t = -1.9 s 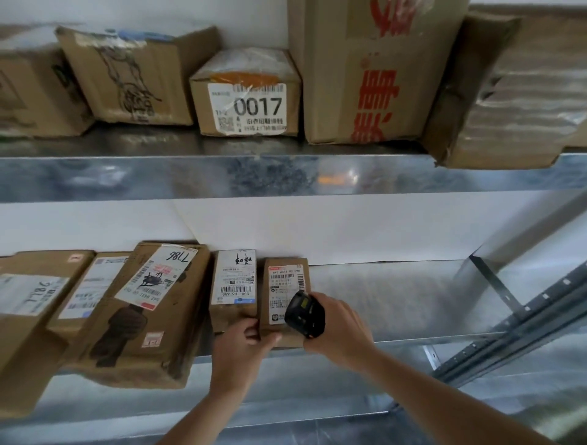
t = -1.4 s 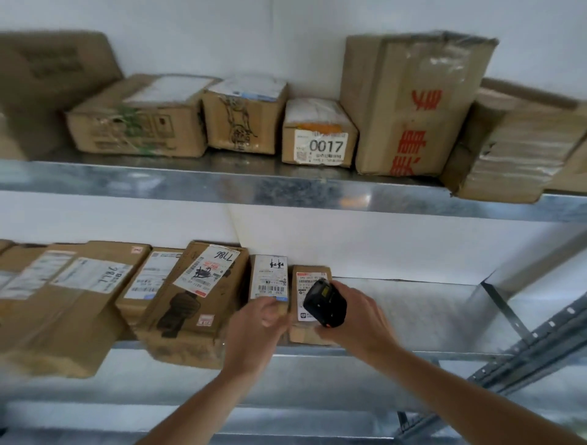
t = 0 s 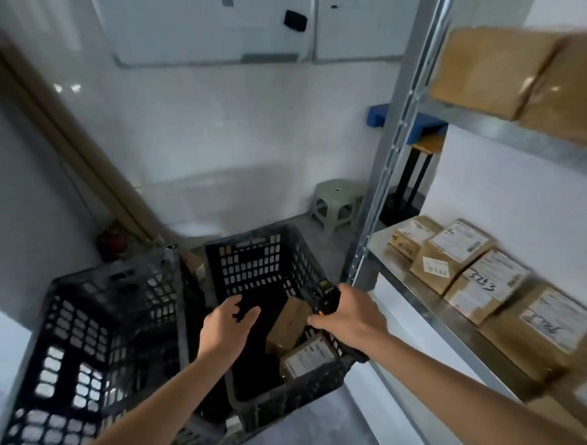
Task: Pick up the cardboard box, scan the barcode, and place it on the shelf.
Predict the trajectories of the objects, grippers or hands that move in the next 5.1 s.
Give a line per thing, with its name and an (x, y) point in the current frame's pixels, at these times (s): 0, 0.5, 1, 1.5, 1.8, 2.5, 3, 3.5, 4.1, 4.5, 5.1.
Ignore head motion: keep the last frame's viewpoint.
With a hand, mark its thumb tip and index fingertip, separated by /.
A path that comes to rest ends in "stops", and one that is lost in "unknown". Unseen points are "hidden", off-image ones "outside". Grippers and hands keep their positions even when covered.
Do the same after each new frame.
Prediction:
black handheld barcode scanner: (328, 301) (297, 296) (292, 299) (301, 283) (309, 269) (336, 293) (454, 343) hidden hidden hidden hidden
cardboard box with label marked 3753: (289, 325) (289, 325) (285, 328) (278, 305) (275, 282) (280, 269) (339, 286) hidden hidden hidden hidden
left hand: (258, 303)/(238, 291) (270, 312)/(255, 311) (274, 324)/(262, 329) (251, 306)/(254, 311) (250, 293)/(255, 288) (252, 273)/(241, 252) (291, 284)/(273, 237) unknown
right hand: (303, 320)/(327, 303) (288, 312)/(302, 300) (284, 312)/(293, 305) (291, 290)/(296, 290) (293, 278)/(298, 270) (307, 296)/(321, 276) (407, 337)/(417, 307) unknown

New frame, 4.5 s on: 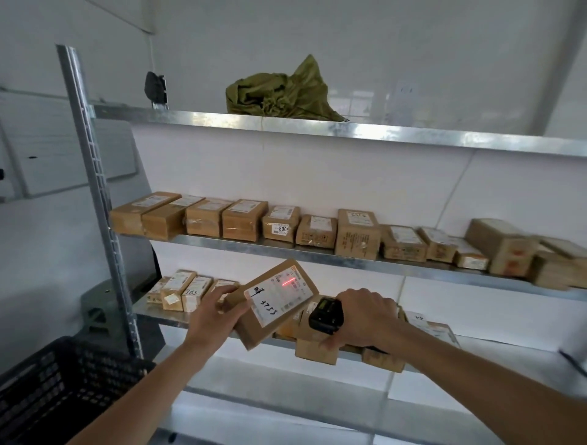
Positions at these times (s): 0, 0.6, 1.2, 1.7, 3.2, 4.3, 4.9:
black handheld barcode scanner: (330, 317) (351, 323) (373, 325) (432, 335) (519, 365) (503, 356) (410, 316)
cardboard box with label marked 3753: (271, 302) (285, 296) (309, 297) (387, 303) (507, 345) (497, 336) (485, 328)
left hand: (253, 302)/(242, 289) (265, 292)/(256, 285) (284, 291)/(275, 283) (356, 298)/(345, 291) (508, 369)/(489, 358) (490, 357)/(470, 347) (388, 321)/(380, 316)
right hand: (315, 345)/(336, 312) (340, 349)/(361, 317) (363, 351)/(382, 318) (413, 358)/(429, 329) (515, 381)/(507, 352) (505, 371)/(494, 343) (405, 332)/(398, 304)

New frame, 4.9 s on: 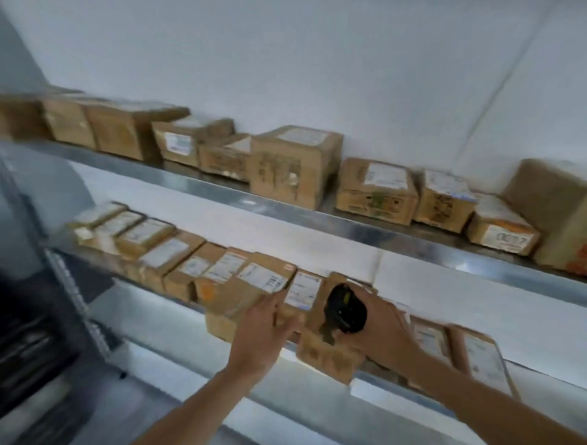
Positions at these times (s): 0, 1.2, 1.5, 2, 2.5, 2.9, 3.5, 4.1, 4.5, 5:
black handheld barcode scanner: (347, 310) outside outside outside outside outside outside outside (147, 253) outside
cardboard box with large white barcode label: hidden outside outside outside outside outside outside outside (52, 212) (380, 301)
left hand: (303, 312)/(296, 301) outside outside outside outside outside outside outside (36, 177)/(51, 158) (328, 225)/(322, 224)
right hand: (331, 335)/(333, 286) outside outside outside/(4, 335) outside outside outside outside (86, 235)/(128, 243) (489, 430)/(507, 412)

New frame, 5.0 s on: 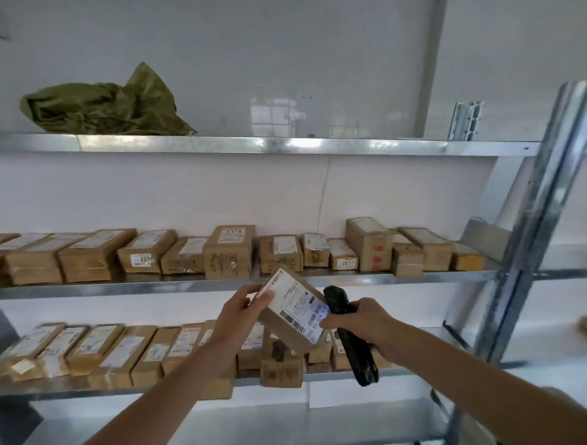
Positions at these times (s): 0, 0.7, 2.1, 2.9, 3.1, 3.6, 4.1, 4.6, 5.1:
black handheld barcode scanner: (349, 327) (391, 311) (448, 317) (481, 359) (470, 353) (441, 336) (432, 339) (424, 346) (418, 338)
cardboard box with large white barcode label: (293, 309) (334, 286) (385, 291) (442, 355) (435, 352) (419, 330) (416, 335) (409, 342) (404, 335)
left hand: (271, 291)/(268, 291) (317, 266)/(316, 261) (369, 267)/(365, 266) (425, 346)/(415, 335) (423, 347)/(412, 340) (419, 334)/(404, 329) (423, 343)/(412, 343) (417, 352)/(410, 351) (413, 340)/(403, 340)
right hand: (321, 328)/(332, 327) (373, 335)/(391, 313) (436, 339)/(447, 316) (469, 379)/(466, 358) (459, 370)/(457, 351) (427, 345)/(433, 324) (426, 351)/(422, 328) (421, 360)/(416, 336) (416, 351)/(410, 328)

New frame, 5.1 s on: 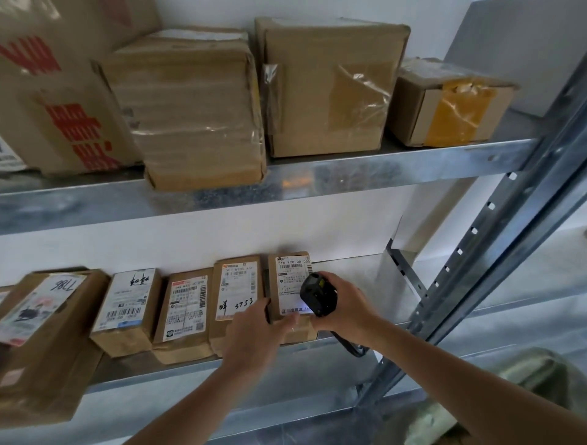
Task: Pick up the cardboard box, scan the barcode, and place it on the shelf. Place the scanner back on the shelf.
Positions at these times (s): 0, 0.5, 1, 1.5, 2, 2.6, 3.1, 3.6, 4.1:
black handheld barcode scanner: (320, 295) (319, 289) (328, 291) (190, 326) outside outside outside (81, 424) (88, 413)
cardboard box with large white barcode label: (292, 295) (290, 286) (287, 283) (287, 283) (287, 283) hidden hidden hidden hidden
left hand: (300, 310)/(286, 306) (299, 302)/(286, 297) (284, 307)/(257, 279) (52, 388)/(52, 319) unknown
right hand: (309, 324)/(310, 275) (311, 315)/(309, 270) (320, 323)/(316, 271) (149, 388)/(189, 281) outside outside outside outside/(85, 415) (73, 439)/(94, 401)

